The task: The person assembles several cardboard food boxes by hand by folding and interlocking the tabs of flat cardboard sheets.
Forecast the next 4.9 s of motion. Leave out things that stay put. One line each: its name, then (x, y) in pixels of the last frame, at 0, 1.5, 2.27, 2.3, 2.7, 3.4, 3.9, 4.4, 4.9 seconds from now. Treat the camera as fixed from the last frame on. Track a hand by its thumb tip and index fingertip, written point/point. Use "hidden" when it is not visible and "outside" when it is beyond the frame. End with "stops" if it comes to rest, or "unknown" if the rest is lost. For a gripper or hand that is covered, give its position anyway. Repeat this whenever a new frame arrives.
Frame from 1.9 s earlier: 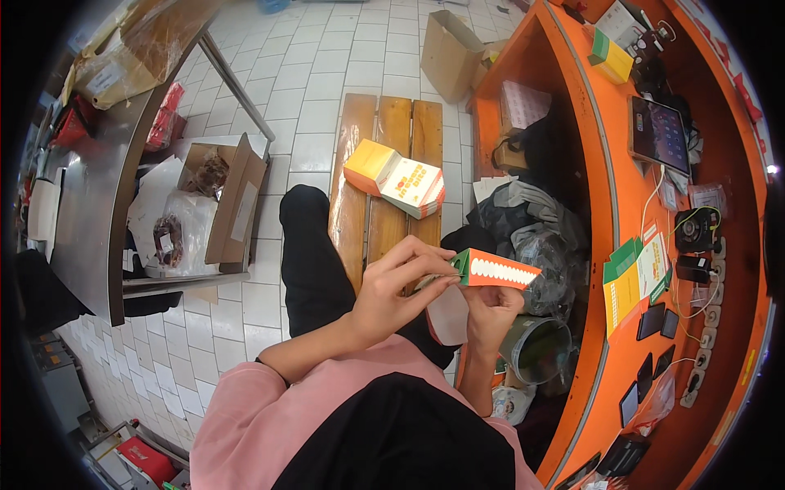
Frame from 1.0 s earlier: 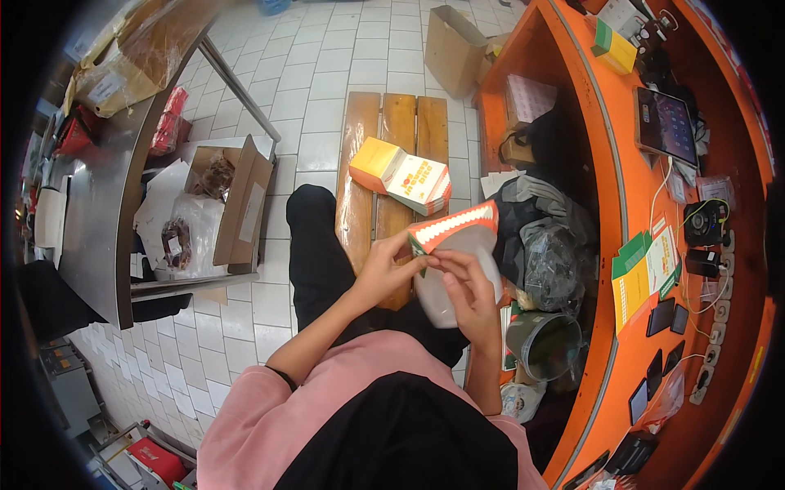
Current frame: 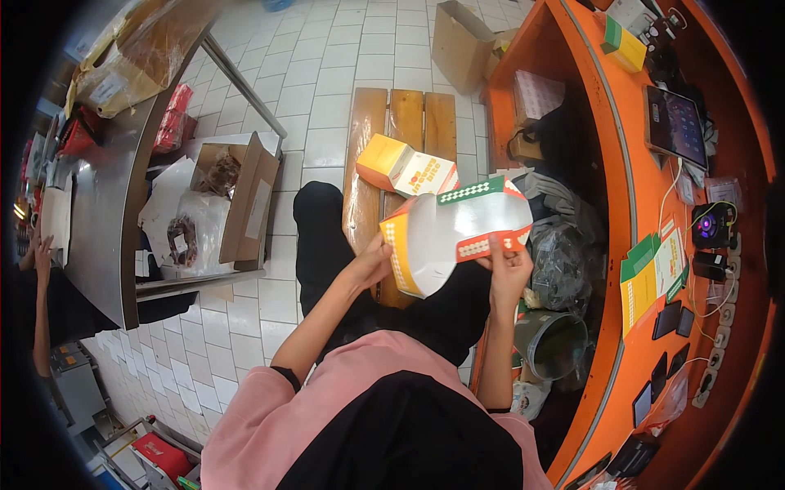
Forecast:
printed cardboard food box: (451, 233) (411, 173) (411, 173) (412, 173) (419, 180) (413, 193) (408, 189) (412, 186) (416, 192)
left hand: (376, 239)/(407, 217) (381, 148)/(376, 137) (382, 138)/(376, 134) (381, 140)/(375, 136) (391, 150)/(389, 132) (406, 176)/(390, 152) (397, 172)/(378, 150) (412, 172)/(396, 148) (412, 181)/(399, 154)
right hand: (493, 236)/(493, 232) (452, 178)/(430, 166) (451, 182)/(430, 163) (450, 182)/(429, 164) (457, 185)/(439, 167) (423, 220)/(418, 198) (406, 211)/(406, 202) (414, 204)/(414, 201) (416, 230)/(412, 205)

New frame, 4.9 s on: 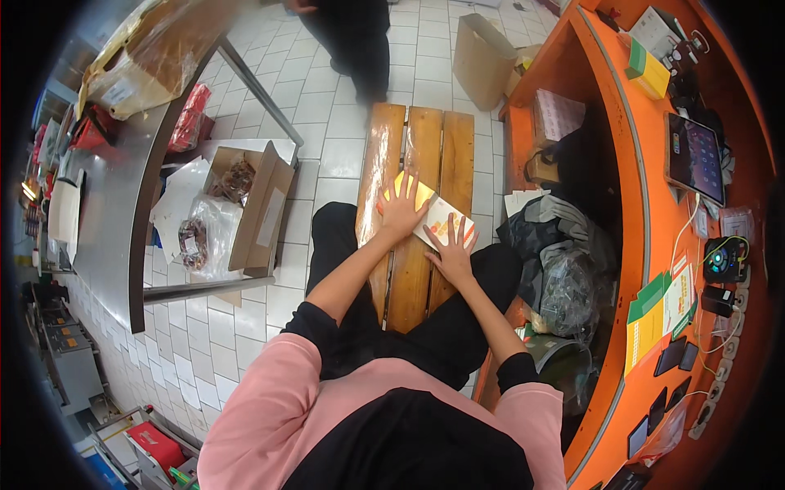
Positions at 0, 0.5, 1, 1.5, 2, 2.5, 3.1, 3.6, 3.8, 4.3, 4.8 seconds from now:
printed cardboard food box: (430, 213) (429, 194) (431, 204) (404, 188) stops
printed cardboard food box sheet: (660, 314) (660, 314) (660, 314) (663, 311) (692, 330) (639, 240) (493, 216) (460, 216) (479, 240) (472, 237) (465, 217)
left hand: (427, 201)/(415, 174) (420, 181)/(413, 152) (421, 187)/(423, 163) (401, 212)/(406, 197) (390, 235)/(397, 227) (529, 220)/(562, 193) (453, 207)/(446, 175) (435, 219)/(428, 183) (455, 232)/(447, 203) (428, 210)/(427, 198) (413, 203)/(414, 186)
right hand: (428, 251)/(426, 226) (425, 238)/(423, 206) (613, 335)/(646, 318) (625, 347)/(640, 325) (691, 359)/(697, 349) (658, 353)/(676, 330) (541, 230)/(545, 206) (513, 245)/(504, 223) (502, 267)/(518, 232) (433, 279)/(445, 245) (422, 279)/(427, 254)

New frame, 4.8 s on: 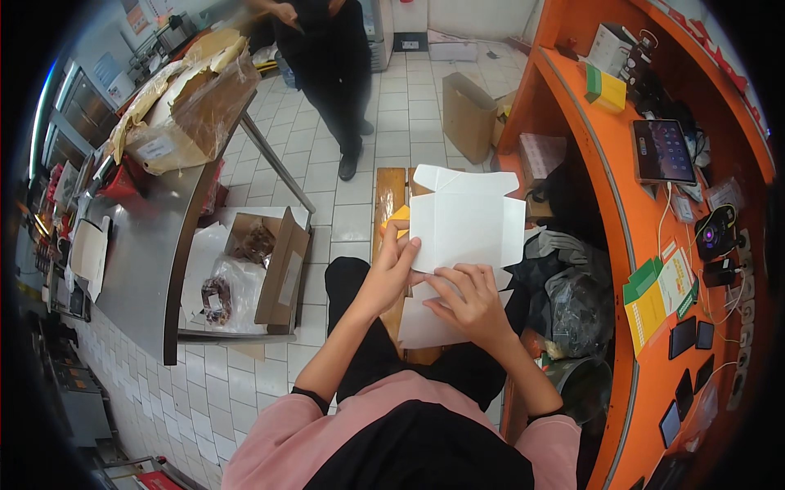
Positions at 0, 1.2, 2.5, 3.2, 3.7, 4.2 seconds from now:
printed cardboard food box sheet: (461, 245) (461, 282) (517, 293) (525, 322) (526, 329) (523, 341)
left hand: (419, 240)/(419, 228) (449, 299)/(448, 270) (452, 308)/(449, 299) (462, 319)/(462, 310) (471, 330)/(475, 316) (461, 320)/(459, 306)
right hand: (434, 303)/(435, 278) (461, 293)/(472, 267) (476, 309)/(486, 291) (506, 304)/(515, 283) (504, 313)/(512, 291) (491, 316)/(496, 294)

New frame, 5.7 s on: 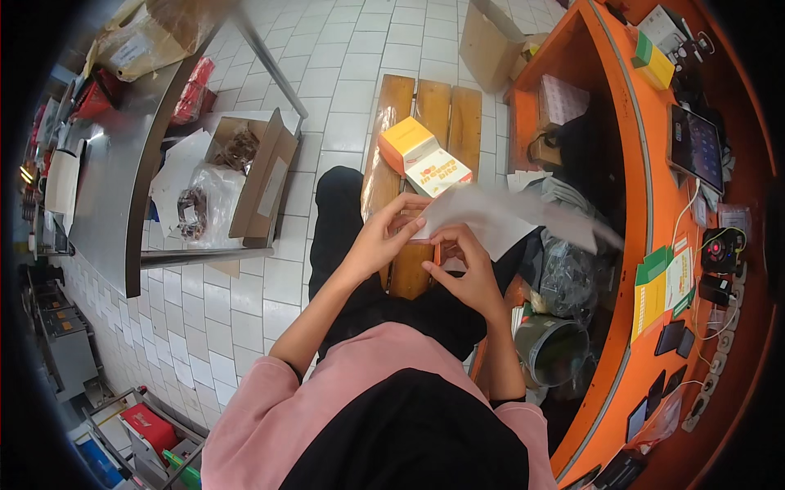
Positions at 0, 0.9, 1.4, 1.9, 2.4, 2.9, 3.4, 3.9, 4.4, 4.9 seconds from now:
printed cardboard food box sheet: (497, 218) (502, 263) (506, 236) (511, 236) (453, 161) (418, 182) (413, 200) (409, 209) (400, 225) (393, 224)
left hand: (423, 221)/(430, 200) (431, 265)/(441, 250) (433, 265)/(433, 258) (443, 269)/(444, 257) (400, 217)/(401, 204) (418, 199)/(412, 179) (430, 215)/(423, 196) (447, 234)/(439, 212) (438, 238)/(431, 225) (448, 243)/(444, 232)
right hand: (430, 265)/(434, 239) (439, 275)/(448, 254) (442, 270)/(451, 252) (456, 263)/(461, 245) (531, 246)/(524, 238) (481, 239)/(484, 210) (475, 240)/(481, 229) (478, 239)/(486, 233) (469, 240)/(474, 235) (470, 251)/(476, 235)

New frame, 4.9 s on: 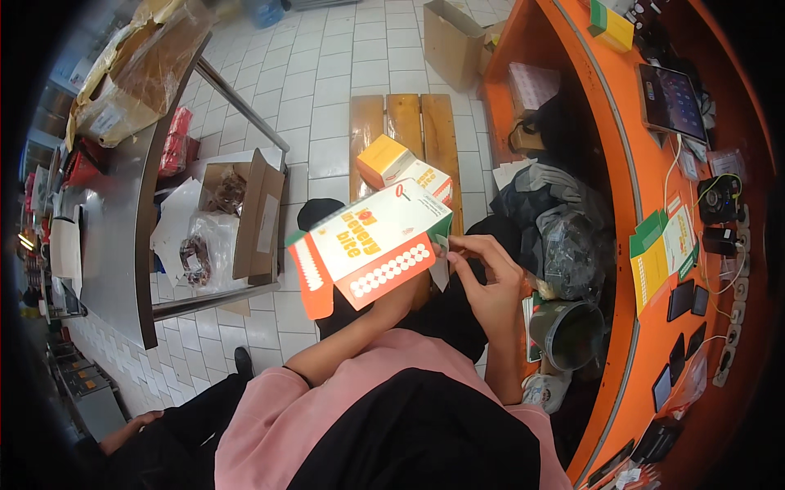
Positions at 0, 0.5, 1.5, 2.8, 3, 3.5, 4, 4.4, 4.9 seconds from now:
printed cardboard food box sheet: (374, 245) (382, 241) (464, 214) (400, 231) (398, 233) (402, 206) (437, 238) (476, 257) (489, 193)
left hand: (430, 253)/(426, 243) (420, 257)/(418, 249) (467, 293)/(464, 266) (443, 267)/(444, 251) (445, 265)/(445, 248) (445, 252)/(451, 232) (368, 217)/(367, 181) (432, 278)/(446, 239) (455, 261)/(471, 236)
right hand: (451, 257)/(453, 241) (452, 266)/(453, 248) (472, 256)/(478, 237) (456, 256)/(470, 259) (453, 259)/(462, 258) (452, 267)/(456, 251) (503, 258)/(523, 230) (532, 237)/(535, 222) (492, 227)/(492, 213)

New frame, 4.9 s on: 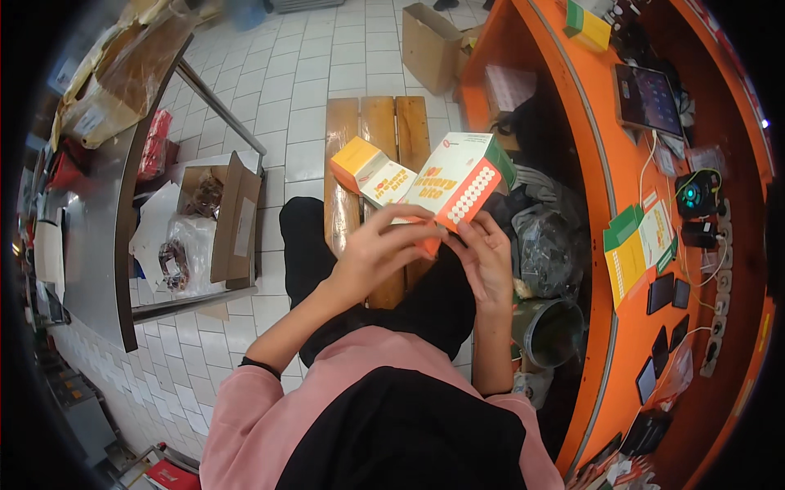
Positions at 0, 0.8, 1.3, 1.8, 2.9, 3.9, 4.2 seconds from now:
printed cardboard food box sheet: (456, 190) (524, 271) (494, 188) (476, 196) (432, 210) (461, 191) (472, 192)
left hand: (423, 258)/(438, 232) (414, 237)/(418, 223) (411, 236)/(404, 216) (409, 243)/(411, 222) (413, 226)/(420, 197) (400, 213)/(408, 201) (394, 206)/(404, 197)
right hand: (461, 224)/(460, 210) (433, 243)/(459, 215) (417, 244)/(426, 214) (426, 247)/(423, 235) (427, 203)/(441, 185) (434, 218)/(435, 209) (440, 214)/(441, 204)

